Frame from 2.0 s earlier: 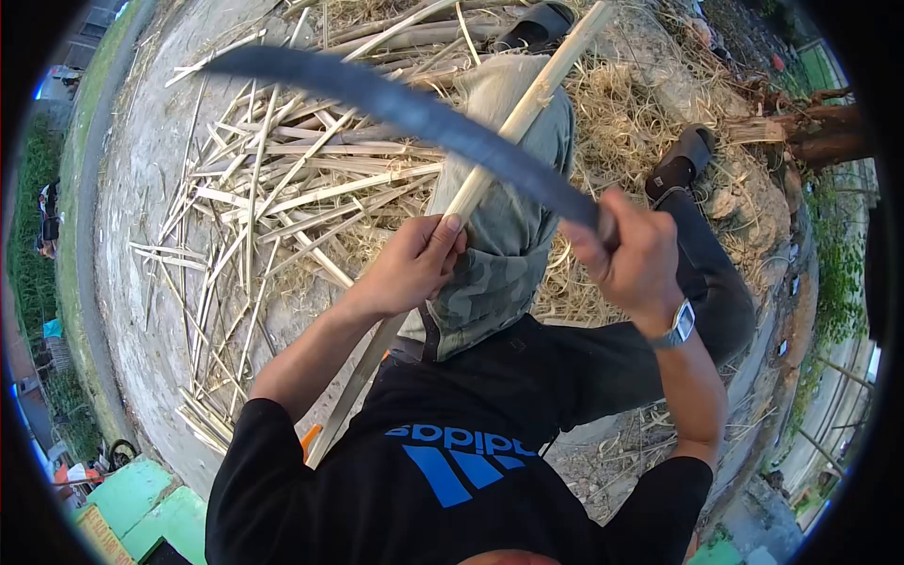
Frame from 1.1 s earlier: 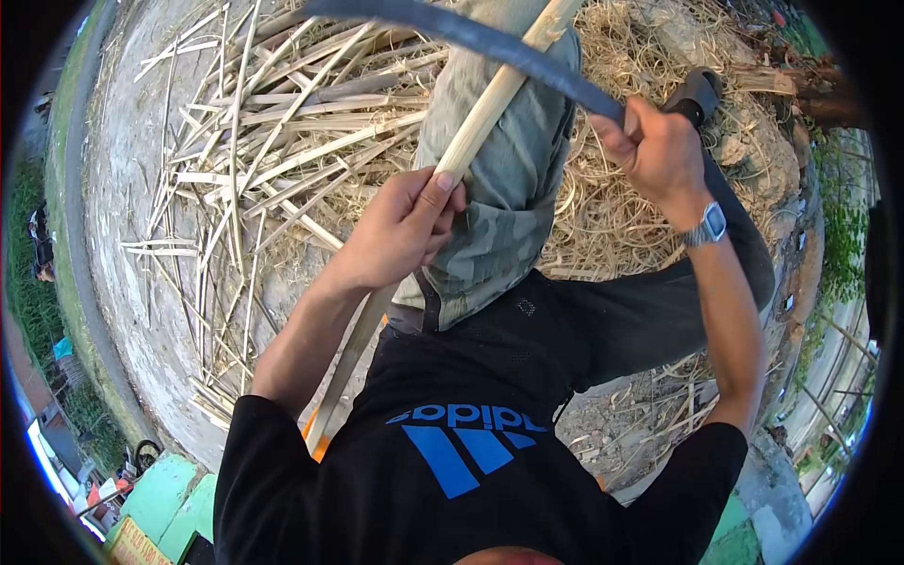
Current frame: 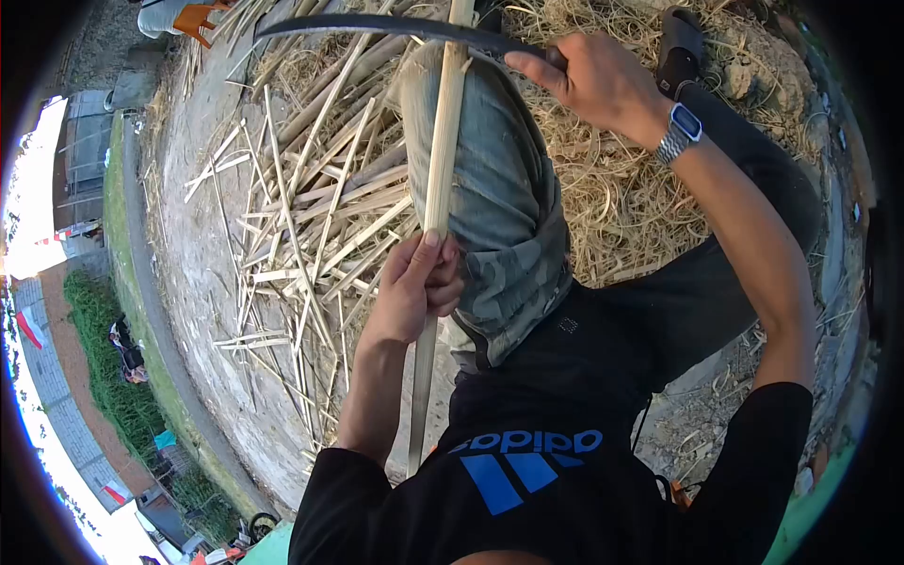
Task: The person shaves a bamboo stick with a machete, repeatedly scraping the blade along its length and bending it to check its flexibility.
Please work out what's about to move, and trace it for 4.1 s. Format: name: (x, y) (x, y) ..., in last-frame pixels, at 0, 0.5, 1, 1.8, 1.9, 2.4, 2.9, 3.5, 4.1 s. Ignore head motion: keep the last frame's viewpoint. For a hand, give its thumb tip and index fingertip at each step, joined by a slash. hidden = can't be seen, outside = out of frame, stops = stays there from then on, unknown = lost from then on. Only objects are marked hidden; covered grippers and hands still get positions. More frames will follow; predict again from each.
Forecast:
dark-bladed machete: (441, 31) (396, 141) (457, 101) (436, 225) (444, 219) (456, 201) (475, 105) (467, 162) (497, 78)
long pale bamboo stick: (436, 219) (443, 207) (485, 244) (481, 301) (479, 294) (482, 285) (497, 265) (511, 252) (513, 236)
left hand: (429, 224)/(442, 256) (435, 225)/(459, 249) (487, 245)/(505, 218) (477, 296)/(508, 293) (479, 285)/(506, 287) (487, 273)/(504, 282) (504, 266)/(515, 278) (520, 258)/(529, 270) (521, 246)/(526, 255)
right hand: (506, 67)/(571, 84) (488, 127)/(550, 119) (545, 155)/(603, 164) (554, 316)/(607, 307) (552, 307)/(605, 304) (547, 258)/(594, 255) (560, 151)/(614, 155) (555, 188)/(603, 177) (564, 131)/(609, 151)

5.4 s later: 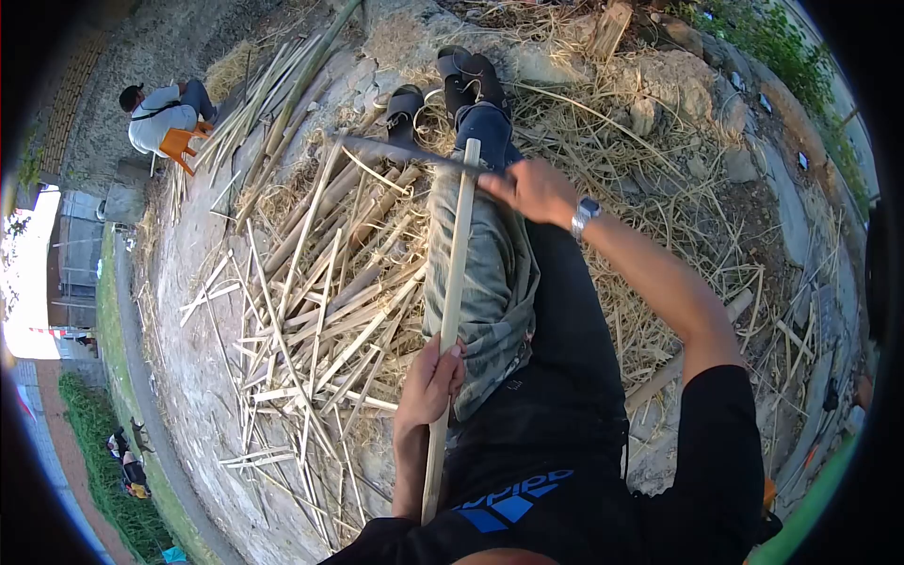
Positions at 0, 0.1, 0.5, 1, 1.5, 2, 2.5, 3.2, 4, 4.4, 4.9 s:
dark-bladed machete: (431, 160) (495, 100) (414, 199) (387, 214) (396, 216) (422, 134) (456, 77) (474, 120) (412, 206) (402, 213) (400, 210)
long pale bamboo stick: (449, 328) (443, 318) (455, 308) (445, 320) (438, 322) (441, 322) (445, 327) (443, 300) stops
left hand: (454, 346)/(462, 351) (447, 350)/(456, 352) (457, 335)/(455, 312) (443, 349)/(447, 321) (438, 346)/(432, 322) (440, 341)/(434, 316) (445, 353)/(440, 327) (439, 346)/(443, 321) (438, 301)/(452, 334) (440, 307)/(451, 338) (434, 299)/(452, 329)
right hand: (482, 181)/(523, 195) (516, 118)/(551, 144) (494, 224)/(534, 242) (456, 240)/(498, 236) (461, 212)/(508, 211) (464, 162)/(511, 171) (481, 94)/(529, 107) (513, 130)/(551, 142) (474, 225)/(516, 225) (465, 224)/(507, 220) (457, 218)/(503, 215)

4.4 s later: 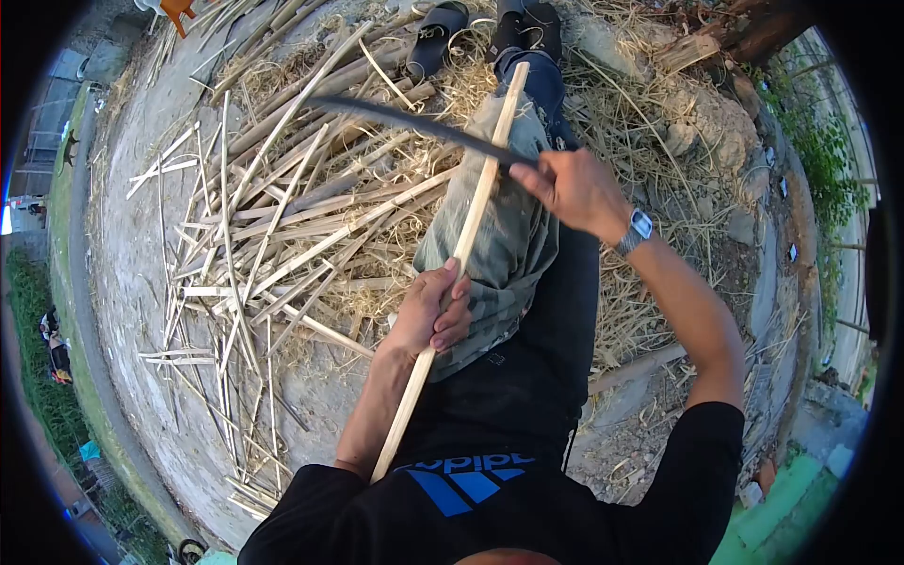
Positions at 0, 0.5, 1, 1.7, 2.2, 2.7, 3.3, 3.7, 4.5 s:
dark-bladed machete: (438, 130) (438, 126) (431, 159) (617, 129) (504, 76) (432, 152) (449, 135) (453, 115) (569, 62)
long pale bamboo stick: (458, 261) (455, 257) (460, 257) (476, 258) (484, 275) (470, 264) (463, 256) stops
left hand: (452, 256)/(455, 297) (448, 245)/(457, 286) (447, 250)/(455, 291) (466, 237)/(486, 234) (492, 265)/(494, 281) (474, 259)/(481, 276) (465, 250)/(472, 270) (466, 251)/(471, 271) (463, 266)/(468, 287)
right hand: (513, 172)/(551, 184) (507, 162)/(552, 178) (519, 157)/(557, 168) (628, 147)/(615, 178) (552, 125)/(583, 152) (510, 195)/(550, 200) (527, 168)/(568, 178) (518, 145)/(565, 163) (596, 84)/(625, 119)

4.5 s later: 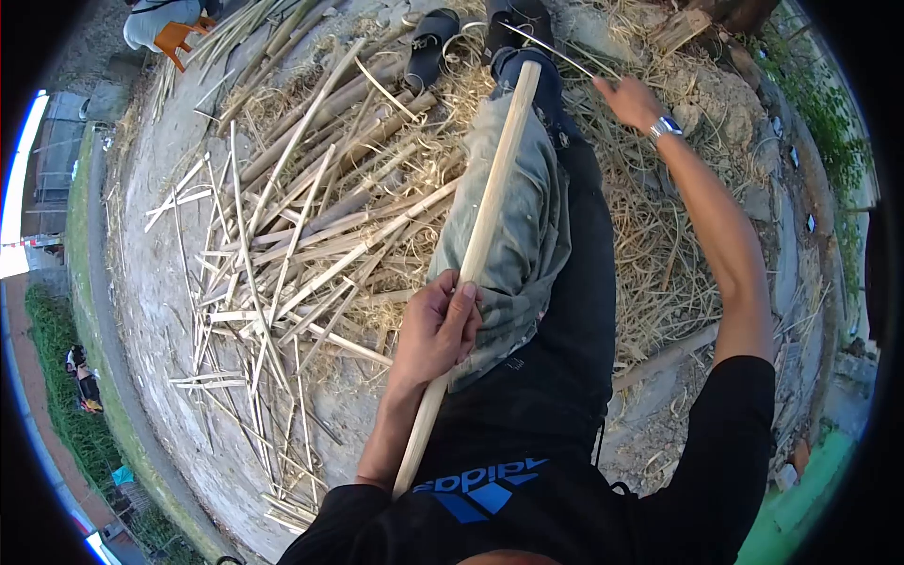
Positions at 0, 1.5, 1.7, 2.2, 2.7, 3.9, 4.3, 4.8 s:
dark-bladed machete: (561, 56) (588, 66) (482, 118) (482, 87) (466, 102) (507, 67) (539, 86) (539, 103)
long pale bamboo stick: (470, 271) (492, 275) (483, 271) (464, 274) (464, 276) (460, 304) (465, 315) (466, 312)
left hand: (471, 277)/(479, 297) (494, 266)/(508, 266) (482, 274)/(498, 271) (472, 260)/(482, 264) (472, 269)/(478, 276) (456, 342)/(453, 314) (464, 343)/(459, 318) (462, 342)/(466, 333)
right hand: (590, 75)/(625, 107) (608, 108)/(615, 145) (565, 172)/(601, 186) (536, 119)/(580, 140) (535, 125)/(582, 147) (552, 105)/(584, 140) (549, 110)/(586, 136) (552, 125)/(580, 159)

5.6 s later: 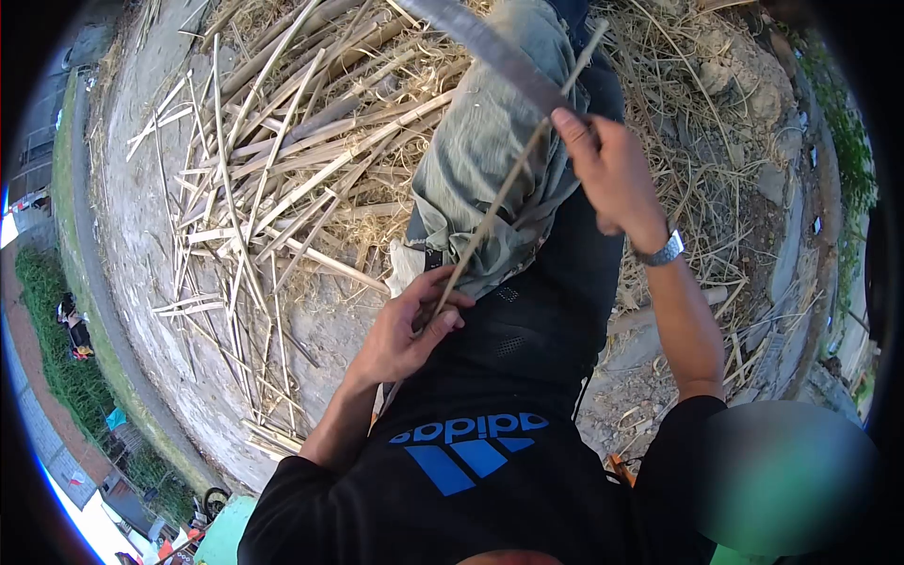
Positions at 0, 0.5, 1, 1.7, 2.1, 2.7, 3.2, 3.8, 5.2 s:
dark-bladed machete: (511, 64) (569, 16) (547, 9) (582, 20) (580, 19) (551, 32) (588, 51) (605, 76) (587, 8)
long pale bamboo stick: (480, 233) (430, 211) (436, 164) (425, 184) (438, 178) (452, 172) (442, 187) (439, 197) (443, 111)
left hand: (448, 298)/(452, 269) (421, 240)/(436, 244) (363, 298)/(366, 302) (358, 268)/(357, 276) (368, 265)/(370, 277) (382, 285)/(389, 276) (327, 306)/(332, 337) (334, 297)/(334, 324) (385, 176)/(369, 191)
right hand: (557, 114)/(575, 147) (594, 53)/(605, 87) (589, 41)/(610, 74) (582, 50)/(611, 86) (583, 59)/(600, 104) (582, 74)/(605, 105) (602, 107)/(609, 106) (620, 124)/(605, 141) (603, 89)/(604, 104)

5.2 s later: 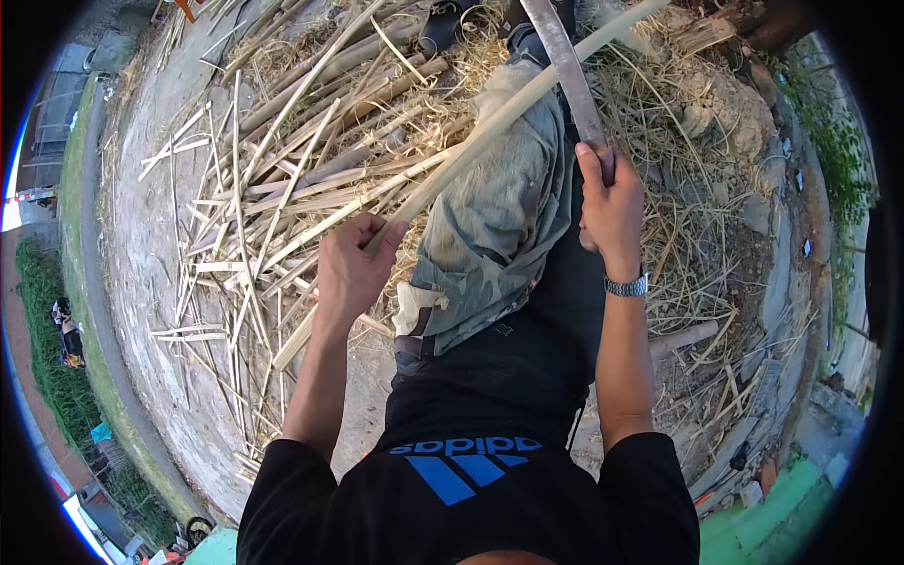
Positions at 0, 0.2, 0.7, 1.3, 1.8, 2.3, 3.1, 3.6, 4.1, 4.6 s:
dark-bladed machete: (571, 73) (592, 61) (590, 62) (528, 72) (515, 80) (564, 56) (525, 68) (504, 68) (494, 105) (668, 38)
long pale bamboo stick: (449, 167) (459, 158) (463, 165) (466, 161) (468, 160) (474, 153) (469, 163) (466, 157) (415, 73) (179, 203)
left hand: (399, 220)/(383, 233) (407, 209)/(388, 222) (413, 218)/(392, 228) (412, 216)/(393, 228) (416, 216)/(395, 228) (421, 209)/(398, 241) (417, 227)/(402, 260) (417, 220)/(399, 253) (368, 191)/(369, 213) (428, 163)/(444, 148)
right hand: (583, 145)/(585, 158) (604, 118)/(614, 147) (598, 106)/(612, 130) (553, 146)/(569, 164) (544, 156)/(561, 174) (579, 125)/(594, 145) (577, 138)/(597, 155) (551, 141)/(567, 157) (518, 240)/(538, 249) (600, 241)/(626, 212)

